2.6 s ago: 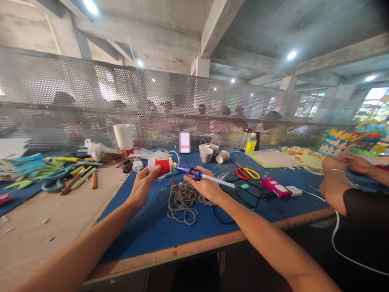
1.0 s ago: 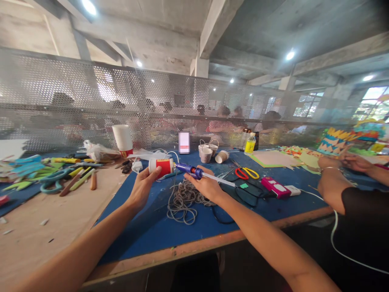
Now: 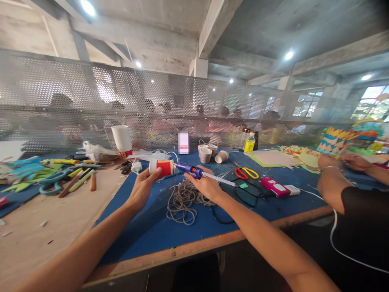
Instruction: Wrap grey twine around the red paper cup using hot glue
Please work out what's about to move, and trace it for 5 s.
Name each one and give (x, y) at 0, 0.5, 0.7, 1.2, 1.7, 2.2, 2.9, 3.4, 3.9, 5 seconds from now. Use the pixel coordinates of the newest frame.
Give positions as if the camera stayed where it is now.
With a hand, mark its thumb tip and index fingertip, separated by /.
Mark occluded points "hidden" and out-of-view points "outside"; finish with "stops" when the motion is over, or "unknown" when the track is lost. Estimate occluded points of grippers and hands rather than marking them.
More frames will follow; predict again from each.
red paper cup: (162, 168) (160, 168) (159, 168) (159, 168) (161, 169) (163, 170) (162, 170) (165, 171) (168, 174) (171, 177)
blue hot glue gun: (191, 170) (189, 173) (191, 170) (206, 159) (209, 169) (210, 171) (215, 175) stops
left hand: (163, 167)/(167, 165) (160, 166)/(165, 164) (159, 165)/(164, 164) (159, 166)/(162, 164) (162, 168)/(164, 164) (163, 168)/(166, 166) (162, 167)/(167, 165) (165, 168)/(169, 167) (169, 171)/(173, 169) (171, 175)/(175, 174)
right hand: (185, 173)/(194, 179) (184, 176)/(192, 180) (185, 175)/(189, 180) (207, 167)/(210, 162) (212, 175)/(215, 170) (214, 175)/(218, 170) (173, 179)/(179, 173) (179, 175)/(180, 175) (182, 168)/(184, 170) (184, 166)/(186, 169)

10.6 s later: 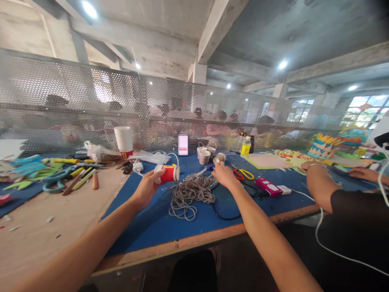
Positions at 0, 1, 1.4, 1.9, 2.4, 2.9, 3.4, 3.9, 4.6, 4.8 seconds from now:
red paper cup: (167, 174) (164, 174) (165, 174) (166, 175) (171, 175) (173, 176) (170, 175) (165, 169) (161, 167) (162, 167)
blue hot glue gun: (213, 171) (189, 180) (190, 179) (192, 173) (201, 161) (198, 163) (198, 164) (194, 170) (189, 176) (189, 176)
left hand: (168, 169)/(171, 169) (165, 168)/(168, 169) (166, 168)/(169, 169) (166, 169)/(170, 169) (171, 172)/(173, 171) (173, 176)/(175, 173) (172, 174)/(173, 171) (167, 170)/(167, 167) (165, 168)/(164, 164) (165, 169)/(165, 164)
right hand: (215, 171)/(216, 168) (193, 181)/(191, 179) (195, 180)/(191, 177) (195, 177)/(193, 174) (193, 166)/(192, 171) (190, 169)/(188, 172) (190, 170)/(187, 174) (187, 174)/(192, 179) (185, 182)/(190, 182) (185, 182)/(190, 181)

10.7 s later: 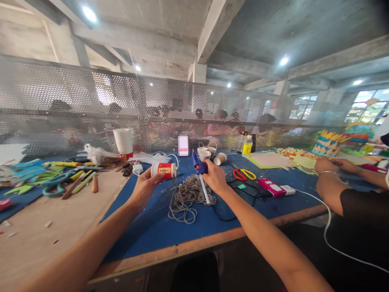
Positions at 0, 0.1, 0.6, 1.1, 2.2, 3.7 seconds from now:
blue hot glue gun: (199, 165) (201, 165) (214, 179) stops
right hand: (200, 169)/(201, 164) (204, 169)/(205, 162) (218, 185)/(218, 179) (221, 183)/(219, 175) (179, 177)/(180, 177) (178, 180)/(181, 175)

